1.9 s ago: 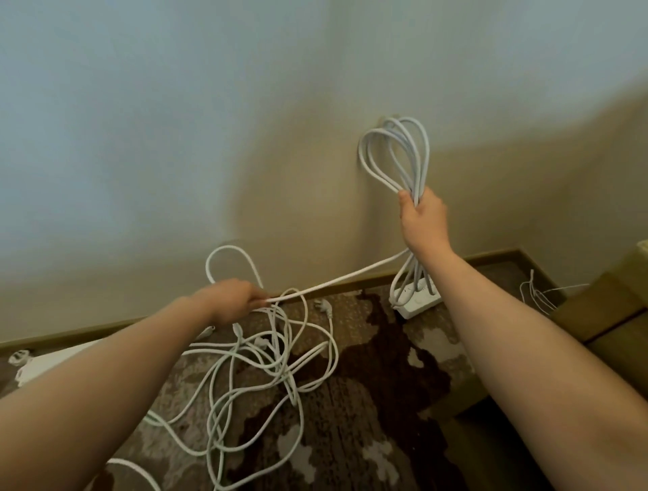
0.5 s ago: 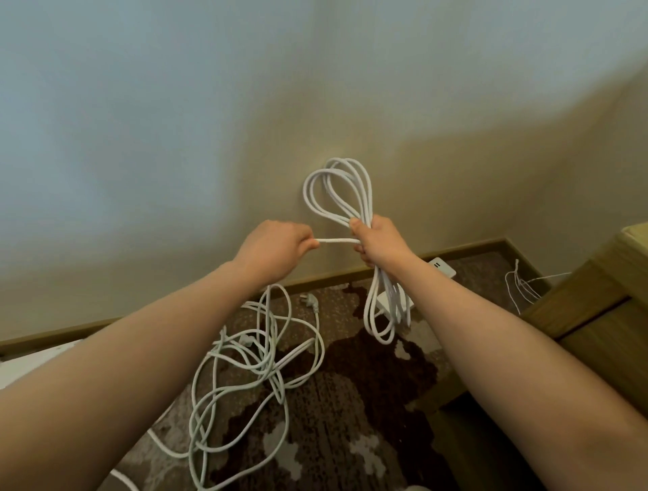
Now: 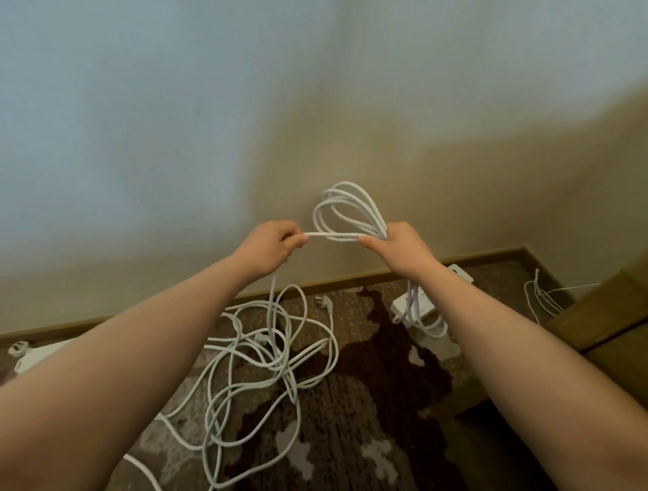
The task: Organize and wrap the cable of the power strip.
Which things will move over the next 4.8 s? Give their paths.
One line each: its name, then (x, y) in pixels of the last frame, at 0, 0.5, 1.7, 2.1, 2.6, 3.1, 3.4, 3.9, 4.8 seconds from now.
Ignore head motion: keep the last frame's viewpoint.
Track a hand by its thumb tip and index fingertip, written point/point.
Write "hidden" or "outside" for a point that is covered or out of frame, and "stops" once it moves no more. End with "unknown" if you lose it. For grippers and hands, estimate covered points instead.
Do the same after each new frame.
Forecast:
long white power strip cable: (383, 235) (377, 232) (383, 236) (385, 228) (388, 228) (397, 223) (402, 219) (409, 210) (403, 217)
left hand: (307, 235)/(300, 249) (294, 128)/(301, 154) (360, 258)/(354, 271) (366, 255)/(366, 279) (346, 289)/(346, 307) (308, 297)/(302, 315) (291, 275)/(285, 295) (249, 288)/(245, 306) (280, 301)/(276, 318)
right hand: (358, 236)/(371, 247) (360, 227)/(367, 248) (371, 220)/(367, 240) (371, 217)/(364, 229) (375, 215)/(372, 224) (386, 206)/(382, 212) (390, 206)/(388, 217) (398, 196)/(397, 203) (389, 206)/(390, 214)

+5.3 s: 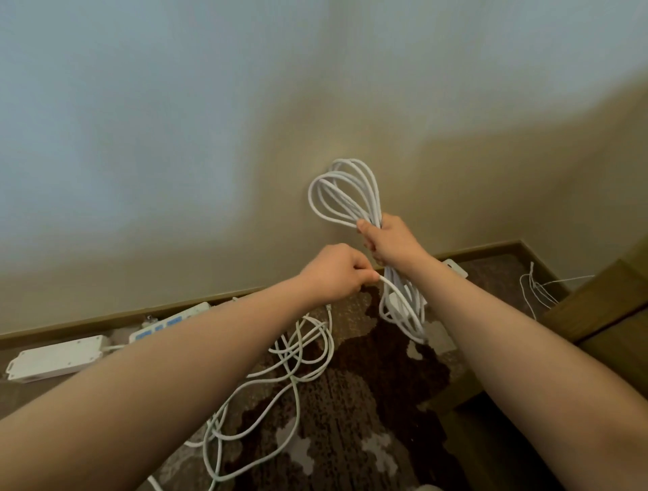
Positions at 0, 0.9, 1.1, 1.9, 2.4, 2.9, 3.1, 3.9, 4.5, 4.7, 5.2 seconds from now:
long white power strip cable: (375, 229) (374, 252) (382, 240) (388, 229) (389, 224) (383, 224) (380, 230) (393, 217) (390, 228) (392, 229) (388, 236)
left hand: (376, 273)/(369, 283) (358, 257)/(345, 267) (325, 265)/(316, 279) (266, 258)/(264, 274) (272, 228)/(280, 244) (327, 249)/(332, 272) (349, 254)/(354, 279) (336, 295)/(336, 313) (295, 296)/(289, 298) (288, 281)/(291, 290) (331, 251)/(321, 240)
right hand: (359, 220)/(362, 232) (355, 236)/(360, 252) (357, 223)/(363, 241) (371, 213)/(374, 233) (376, 203)/(374, 230) (369, 202)/(369, 226) (352, 225)/(366, 234) (378, 206)/(379, 210) (367, 225)/(377, 227) (368, 229)/(378, 229) (367, 230)/(373, 234)

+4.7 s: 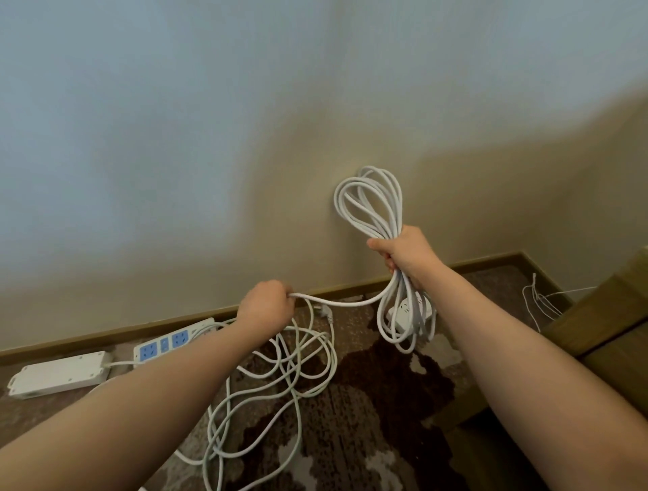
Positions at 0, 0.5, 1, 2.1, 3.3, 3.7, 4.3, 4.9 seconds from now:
white power strip with USB ports: (419, 308) (419, 308) (419, 308) (419, 308) (421, 295) stops
long white power strip cable: (392, 243) (387, 250) (389, 248) (370, 243) (386, 284) (425, 312) (423, 333) (436, 332)
left hand: (290, 295)/(293, 304) (332, 265)/(322, 254) (365, 256)/(376, 253) (369, 266)/(371, 267) (382, 279)/(376, 277) (421, 315)/(418, 308) (399, 343)/(413, 310) (401, 360)/(413, 311)
right hand: (369, 243)/(378, 243) (367, 244)/(374, 248) (371, 234)/(376, 240) (366, 231)/(358, 234) (435, 285)/(436, 282) (440, 272)/(471, 272) (452, 311)/(473, 309) (453, 319)/(464, 316)

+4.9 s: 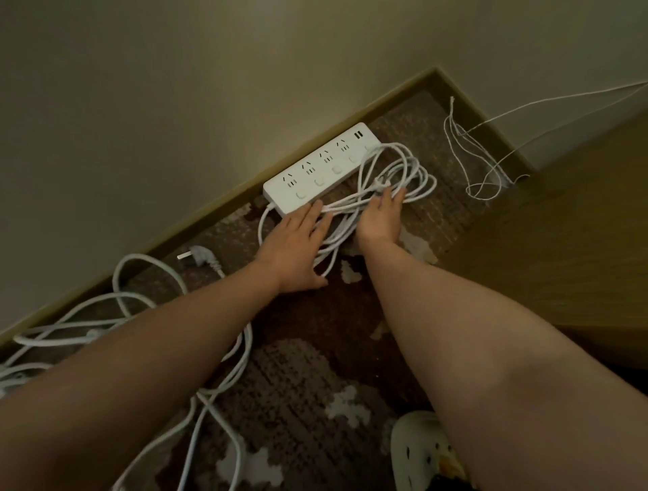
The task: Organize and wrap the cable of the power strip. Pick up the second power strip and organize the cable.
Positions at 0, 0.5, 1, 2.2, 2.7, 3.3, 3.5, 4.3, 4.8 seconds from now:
long white power strip cable: (352, 208) (353, 200) (384, 248) stops
power strip with blue sockets: outside outside outside outside outside hidden hidden hidden (369, 182)
white cable of blue-socket strip: (101, 329) (101, 329) (101, 329) (101, 329) (83, 490) outside outside hidden (148, 252)
left hand: (331, 279)/(329, 207) (329, 259)/(326, 212) (72, 325)/(86, 292) outside outside outside unknown
right hand: (378, 197)/(387, 186) (365, 192)/(390, 184) (124, 254)/(120, 254) outside outside unknown

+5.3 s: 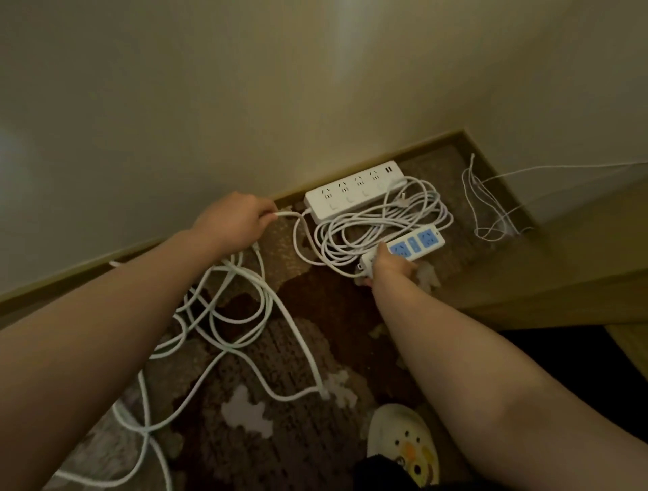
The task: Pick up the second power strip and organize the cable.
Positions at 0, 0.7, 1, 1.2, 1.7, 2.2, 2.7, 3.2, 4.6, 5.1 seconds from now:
power strip with blue sockets: (404, 249) (406, 242) (407, 240) (395, 277) stops
white cable of blue-socket strip: (275, 215) (258, 223) (245, 220) (250, 215) (261, 194) (225, 122) (233, 125) (281, 52) (330, 168) (366, 160)
left hand: (276, 210)/(277, 213) (259, 219)/(254, 236) (238, 219)/(249, 223) (244, 213)/(250, 218) (236, 208)/(245, 213) (171, 164)/(192, 191) (77, 133)/(102, 170) (158, 30)/(208, 74) (293, 258)/(296, 280) (221, 287)/(241, 295)
right hand: (376, 242)/(401, 263) (368, 272)/(387, 232) (364, 263)/(387, 228) (334, 213)/(338, 199) (289, 179)/(292, 201) (284, 155)/(277, 172) (343, 123)/(334, 148) (363, 129)/(354, 154) (329, 163)/(323, 174) (371, 127)/(360, 148)

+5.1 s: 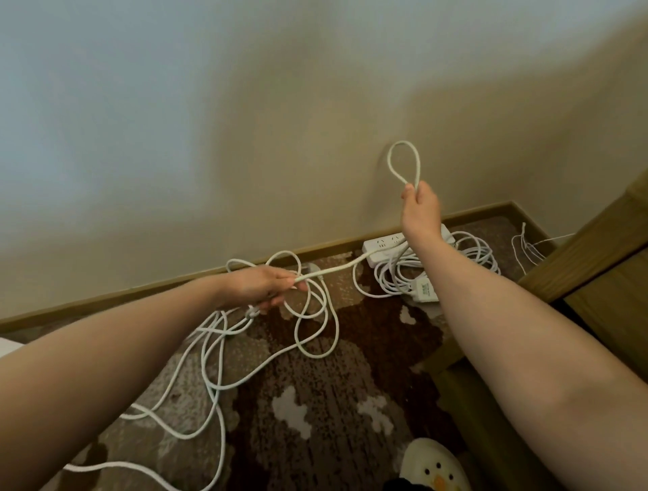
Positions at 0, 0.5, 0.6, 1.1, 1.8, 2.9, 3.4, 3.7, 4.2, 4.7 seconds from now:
white cable of blue-socket strip: (405, 208) (392, 212) (398, 209) (401, 207) (368, 216) (355, 208) (397, 188) (392, 183) (376, 200) (378, 203)
left hand: (293, 277)/(305, 289) (313, 246)/(315, 260) (308, 232)/(309, 247) (277, 254)/(281, 267) (361, 230)/(350, 236) (330, 195)/(321, 204) (278, 209)/(286, 221) (323, 210)/(334, 220) (359, 224)/(363, 236) (367, 229)/(372, 245)
right hand: (409, 186)/(402, 200) (395, 194)/(394, 211) (399, 192)/(399, 210) (402, 193)/(404, 209) (367, 210)/(363, 219) (360, 212)/(375, 233) (411, 188)/(405, 213) (398, 195)/(395, 209) (378, 197)/(369, 207) (378, 195)/(364, 202)

